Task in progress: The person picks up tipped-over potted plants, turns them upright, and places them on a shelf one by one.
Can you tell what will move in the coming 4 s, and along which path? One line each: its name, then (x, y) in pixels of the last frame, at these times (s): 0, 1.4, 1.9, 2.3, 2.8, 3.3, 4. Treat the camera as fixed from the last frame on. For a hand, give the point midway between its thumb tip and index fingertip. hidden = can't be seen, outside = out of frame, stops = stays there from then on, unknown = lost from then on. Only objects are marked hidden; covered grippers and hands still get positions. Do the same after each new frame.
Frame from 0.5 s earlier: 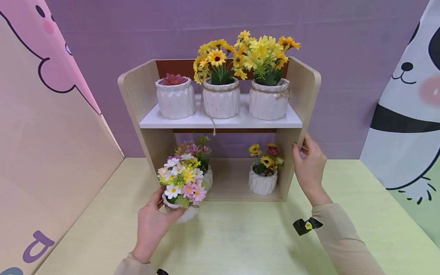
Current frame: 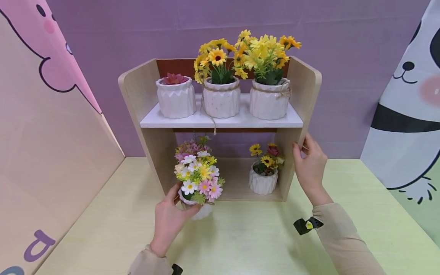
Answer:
white pot with white, pink and yellow daisies: (198, 186) (229, 182) (233, 179) (234, 178) (234, 173) (233, 168) (233, 167)
left hand: (187, 191) (218, 182) (223, 180) (224, 179) (224, 174) (223, 169) (222, 169)

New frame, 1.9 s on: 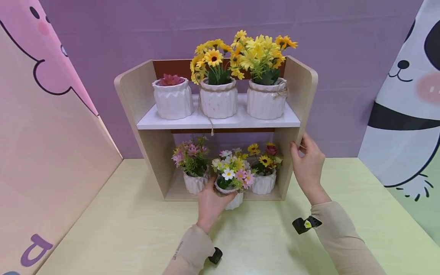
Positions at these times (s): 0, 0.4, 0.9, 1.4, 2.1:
white pot with white, pink and yellow daisies: (231, 180) (232, 178) (232, 173) (231, 168) (232, 168)
left hand: (222, 181) (223, 180) (222, 175) (221, 170) (221, 170)

